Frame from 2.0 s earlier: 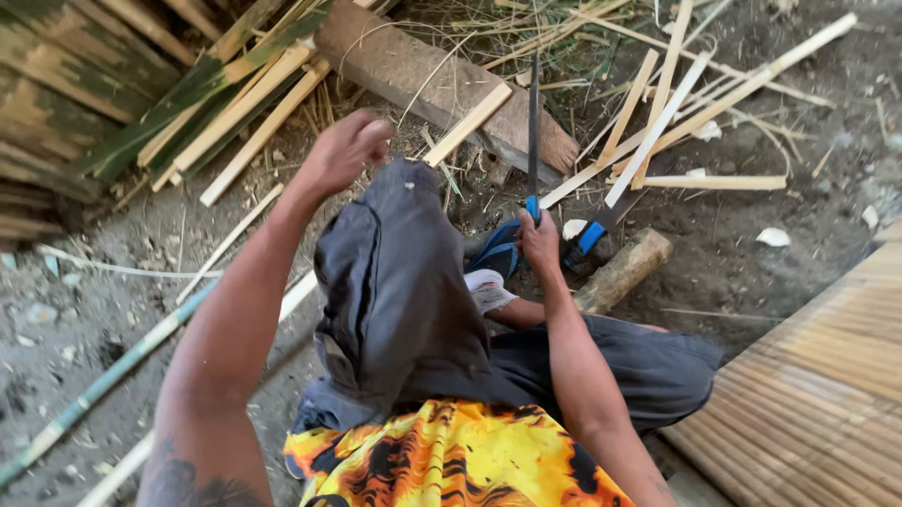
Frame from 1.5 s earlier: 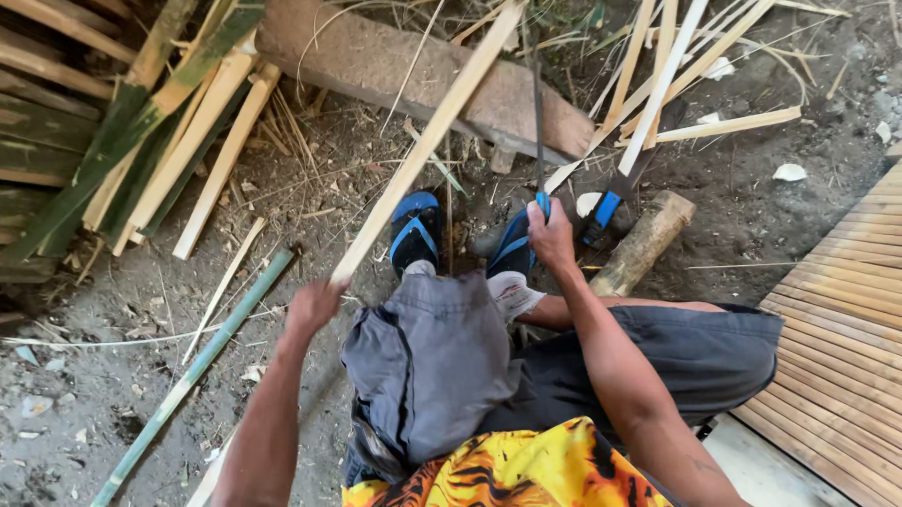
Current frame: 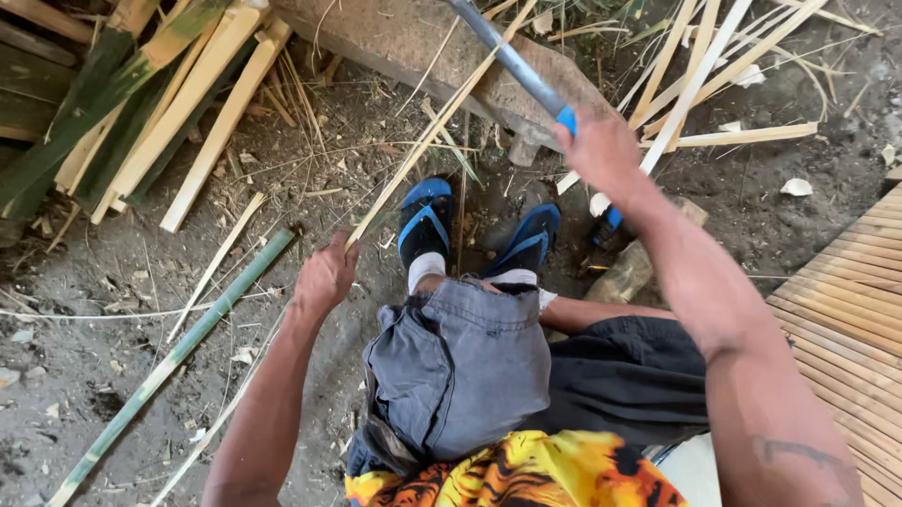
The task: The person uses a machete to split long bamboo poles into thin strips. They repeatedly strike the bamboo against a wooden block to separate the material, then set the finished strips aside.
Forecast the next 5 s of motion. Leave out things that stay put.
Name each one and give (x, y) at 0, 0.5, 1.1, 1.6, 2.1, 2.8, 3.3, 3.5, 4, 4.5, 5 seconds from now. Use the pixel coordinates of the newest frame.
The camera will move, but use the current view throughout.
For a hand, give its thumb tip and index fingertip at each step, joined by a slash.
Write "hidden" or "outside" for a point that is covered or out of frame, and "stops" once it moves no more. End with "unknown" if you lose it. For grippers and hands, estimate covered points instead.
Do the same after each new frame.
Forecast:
machete with blue handle: (524, 73) (587, 27) (406, 217) (545, 43) (454, 153) (548, 60) (408, 191) (414, 199) (523, 96) (652, 50) (414, 193)
long bamboo strip with pale face and green back: (331, 265) (297, 289) (344, 269) (302, 284) (294, 290) (313, 276) (323, 264) (325, 259) (291, 307) (298, 303) (342, 271)
left hand: (354, 248)/(345, 240) (319, 273)/(315, 262) (380, 220)/(379, 243) (335, 259)/(332, 276) (324, 265)/(318, 286) (339, 264)/(325, 239) (368, 223)/(352, 223) (364, 221)/(350, 223) (306, 296)/(296, 288) (319, 289)/(313, 276) (392, 227)/(390, 243)
right hand: (552, 125)/(578, 122) (603, 79)/(633, 84) (465, 228)/(489, 213) (554, 103)/(581, 104) (519, 162)/(545, 139) (571, 119)/(597, 119) (454, 225)/(480, 206) (465, 233)/(490, 215) (555, 150)/(579, 140) (646, 85)/(655, 100) (463, 214)/(489, 205)

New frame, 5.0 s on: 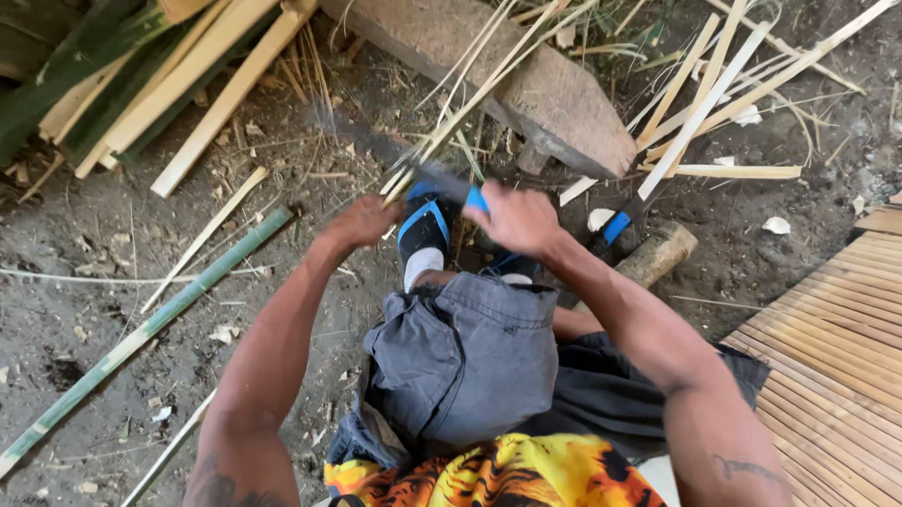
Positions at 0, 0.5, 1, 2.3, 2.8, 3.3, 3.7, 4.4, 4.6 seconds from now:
machete with blue handle: (430, 172) (544, 68) (465, 113) (692, 53) (593, 80) (624, 73) (545, 83) (516, 109) (485, 138)
long bamboo strip with pale face and green back: (345, 242) (317, 244) (333, 245) (287, 290) (289, 285) (279, 236) (102, 230) (103, 219) (190, 88)
left hand: (402, 204)/(396, 221) (370, 209)/(354, 194) (385, 199)/(385, 201) (347, 237)/(346, 234) (340, 236)/(341, 233) (286, 212)/(310, 189) (96, 173)/(109, 153) (185, 161)/(116, 120) (153, 10)/outside
right hand: (477, 200)/(502, 195) (559, 123)/(577, 129) (497, 169)/(527, 154) (657, 100)/(658, 115) (600, 146)/(617, 149) (595, 131)/(597, 133) (545, 130)/(554, 133) (548, 184)/(556, 164) (505, 205)/(521, 186)

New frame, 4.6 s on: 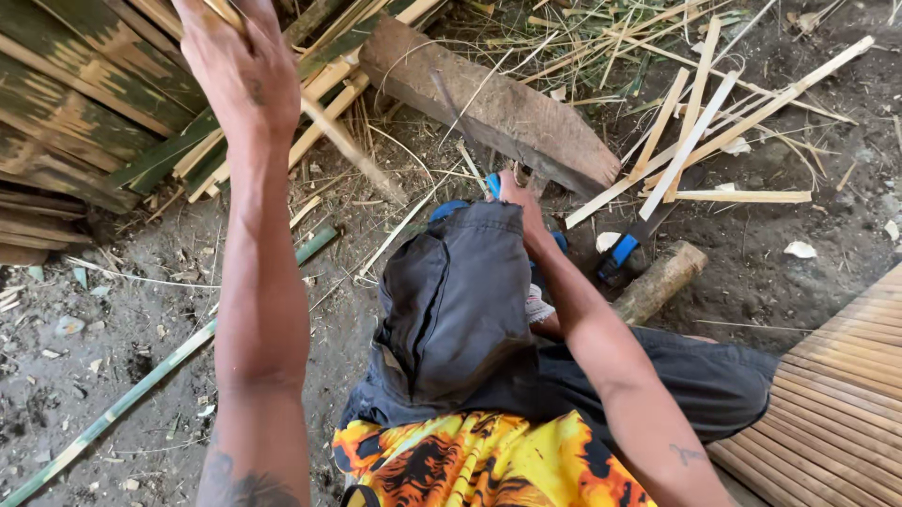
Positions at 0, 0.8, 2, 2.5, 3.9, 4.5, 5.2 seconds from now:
machete with blue handle: (469, 144) (559, 133) (520, 87) (604, 79) (544, 106) (429, 188) (606, 61)
long bamboo strip with pale face and green back: (254, 49) (425, 156) (400, 181) (380, 205) (384, 207) (421, 167) (403, 183)
left hand: outside (456, 148)/(444, 140) (372, 212)/(361, 234) (332, 245)/(325, 252) (327, 260)/(317, 252) (401, 190)/(386, 185) (341, 235)/(337, 233)
right hand: (489, 198)/(502, 184) (542, 190)/(551, 185) (533, 124)/(555, 121) (610, 114)/(626, 125) (563, 149)/(589, 140) (473, 207)/(496, 202) (605, 95)/(628, 109)

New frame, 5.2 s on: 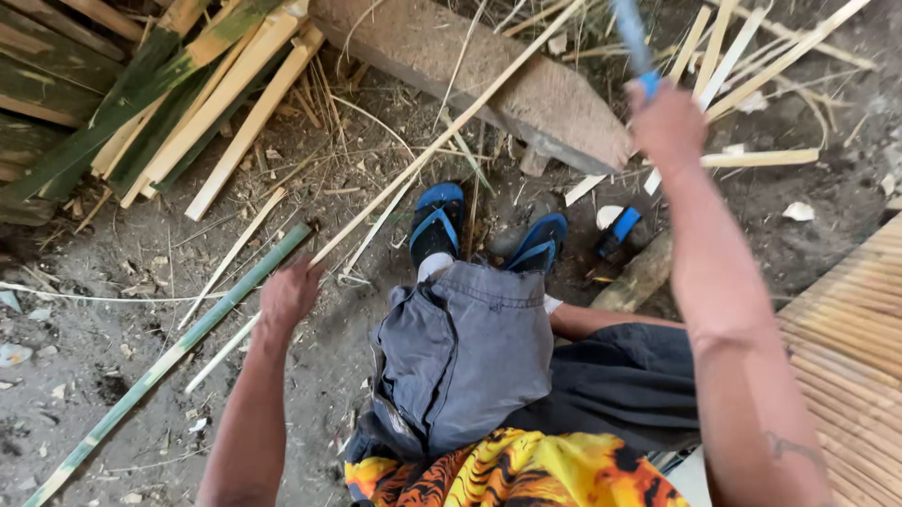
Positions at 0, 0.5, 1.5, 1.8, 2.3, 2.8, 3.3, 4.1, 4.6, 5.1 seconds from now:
machete with blue handle: (633, 35) (590, 46) (560, 80) (462, 141) (457, 170) (415, 209) (411, 227) (674, 27) (525, 92) (652, 48)
long bamboo strip with pale face and green back: (388, 190) (393, 201) (414, 173) (404, 188) (337, 251) (339, 254) (328, 264) (298, 287) (317, 264) (287, 294)
left hand: (325, 264)/(318, 258) (362, 248)/(349, 252) (480, 110)/(470, 112) (445, 160)/(438, 160) (352, 251)/(344, 254) (370, 229)/(356, 230) (356, 246)/(337, 252) (315, 287)/(299, 295) (348, 248)/(336, 252) (295, 297)/(280, 302)
right hand: (630, 82)/(655, 96) (594, 103)/(617, 112) (562, 122)/(577, 130) (511, 183)/(536, 175) (513, 205)/(531, 190) (476, 231)/(501, 215) (482, 235)/(499, 221) (673, 78)/(699, 95) (551, 152)/(574, 149) (648, 95)/(670, 111)

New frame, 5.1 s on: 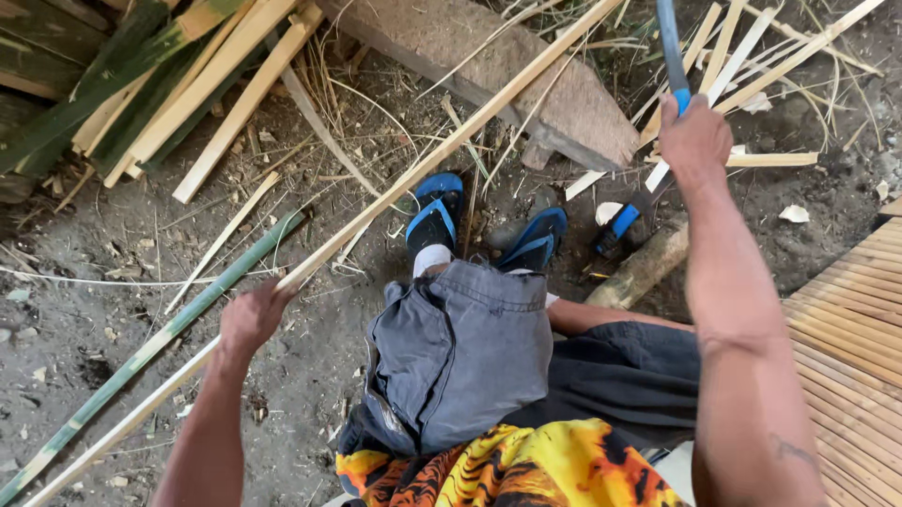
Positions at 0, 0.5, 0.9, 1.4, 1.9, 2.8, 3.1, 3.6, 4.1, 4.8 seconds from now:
machete with blue handle: (671, 49) (603, 73) (593, 82) (592, 81) (693, 58) (453, 154) (621, 53) (653, 53) (552, 76) (578, 90)
long bamboo strip with pale face and green back: (289, 284) (326, 264) (295, 284) (377, 226) (331, 257) (355, 229) (345, 238) (330, 267) (331, 275) (351, 251)
left hand: (297, 288)/(282, 293) (346, 242)/(345, 233) (286, 296)/(286, 274) (454, 172)/(447, 138) (347, 255)/(340, 245) (387, 206)/(380, 188) (370, 226)/(360, 214) (348, 251)/(343, 242) (342, 266)/(336, 266) (427, 193)/(406, 192)
right hand: (664, 96)/(685, 114) (601, 136)/(615, 141) (603, 142)/(622, 151) (597, 137)/(617, 141) (665, 94)/(676, 107) (490, 205)/(515, 193) (622, 99)/(646, 107) (635, 96)/(657, 106) (571, 142)/(596, 132) (575, 142)/(597, 145)

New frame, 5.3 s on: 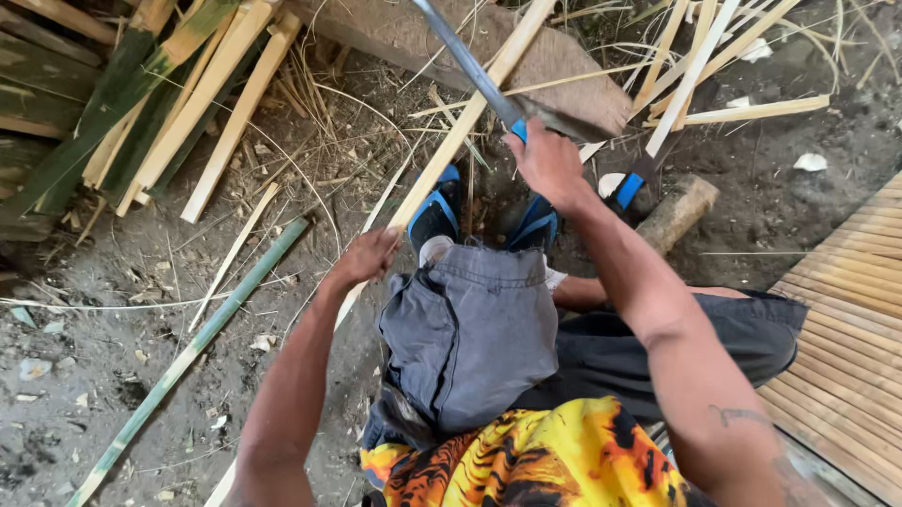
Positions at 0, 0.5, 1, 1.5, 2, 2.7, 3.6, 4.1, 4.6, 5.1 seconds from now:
machete with blue handle: (481, 80) (434, 181) (485, 84) (543, 12) (562, 7) (645, 69) (629, 5) (396, 206) (437, 166) (464, 135)
long bamboo strip with pale face and green back: (374, 256) (369, 260) (367, 258) (371, 259) (344, 289) (349, 253) (353, 264) (334, 261) (350, 272) (338, 278)
left hand: (394, 233)/(395, 253) (380, 238)/(378, 250) (410, 229)/(388, 215) (415, 231)/(394, 227) (363, 275)/(344, 267) (384, 222)/(371, 199) (377, 240)/(367, 239) (366, 223)/(368, 233) (387, 235)/(371, 240) (372, 231)/(363, 233)
right hand: (504, 142)/(529, 142) (482, 190)/(505, 176) (522, 132)/(541, 119) (571, 70)/(608, 65) (575, 55)/(608, 61) (626, 136)/(602, 141) (632, 57)/(660, 57) (454, 231)/(474, 209) (486, 206)/(514, 189) (514, 174)/(537, 160)

